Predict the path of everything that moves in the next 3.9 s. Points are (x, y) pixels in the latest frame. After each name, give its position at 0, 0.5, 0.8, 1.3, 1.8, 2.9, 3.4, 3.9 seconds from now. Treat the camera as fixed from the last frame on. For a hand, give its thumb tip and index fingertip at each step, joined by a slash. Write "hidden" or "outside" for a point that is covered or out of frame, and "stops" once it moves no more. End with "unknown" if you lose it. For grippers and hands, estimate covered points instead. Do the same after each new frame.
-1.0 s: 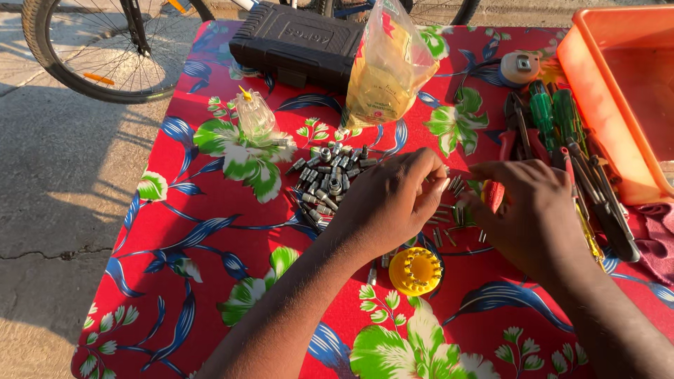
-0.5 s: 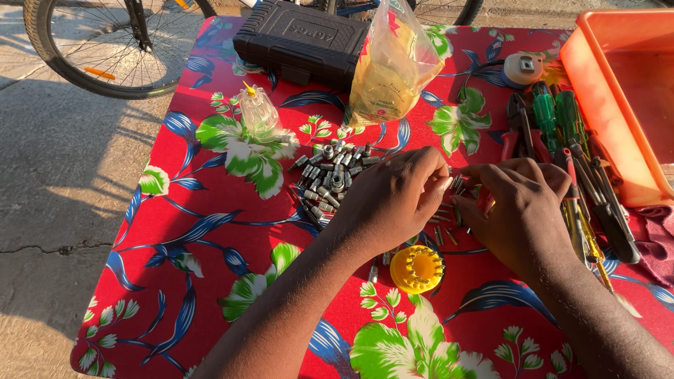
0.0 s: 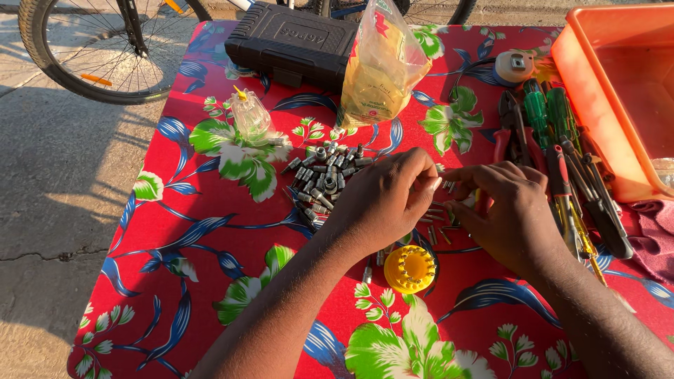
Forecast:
small metal screwdriver bit: hidden (441, 231) (431, 274) (422, 278) (419, 278) hidden hidden hidden
small metal screwdriver bit: hidden hidden hidden hidden hidden (448, 196) (453, 190) (462, 273)
left hand: (436, 182)/(424, 176) (429, 180)/(418, 172) (431, 185)/(421, 175) (429, 191)/(422, 179) (432, 197)/(424, 186) (432, 206)/(440, 187) (438, 179)/(452, 183) (430, 158)/(420, 170)
right hand: (453, 208)/(447, 175) (465, 239)/(458, 205) (455, 278)/(439, 247) (437, 287)/(423, 257) (439, 299)/(424, 264) (456, 213)/(458, 186) (459, 207)/(463, 183) (500, 283)/(479, 270)

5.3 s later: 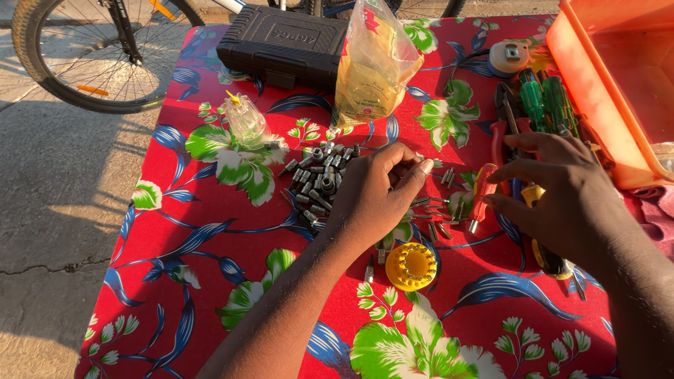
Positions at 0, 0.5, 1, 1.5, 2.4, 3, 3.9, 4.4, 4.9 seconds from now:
small metal screwdriver bit: hidden hidden hidden hidden (443, 260) (440, 276) (431, 274) stops
left hand: (429, 165)/(415, 170) (433, 169)/(415, 176) (434, 177)/(417, 181) (434, 182)/(419, 181) (435, 191)/(422, 185) (434, 193)/(422, 186) (440, 199)/(421, 193) (439, 204)/(423, 193) (442, 204)/(423, 194)
right hand: (494, 204)/(501, 177) (462, 230)/(458, 214) (456, 233)/(453, 217) (461, 229)/(459, 214) (455, 275)/(440, 248) (459, 293)/(457, 273) (448, 285)/(443, 265) (447, 283)/(442, 265) (452, 283)/(449, 265)

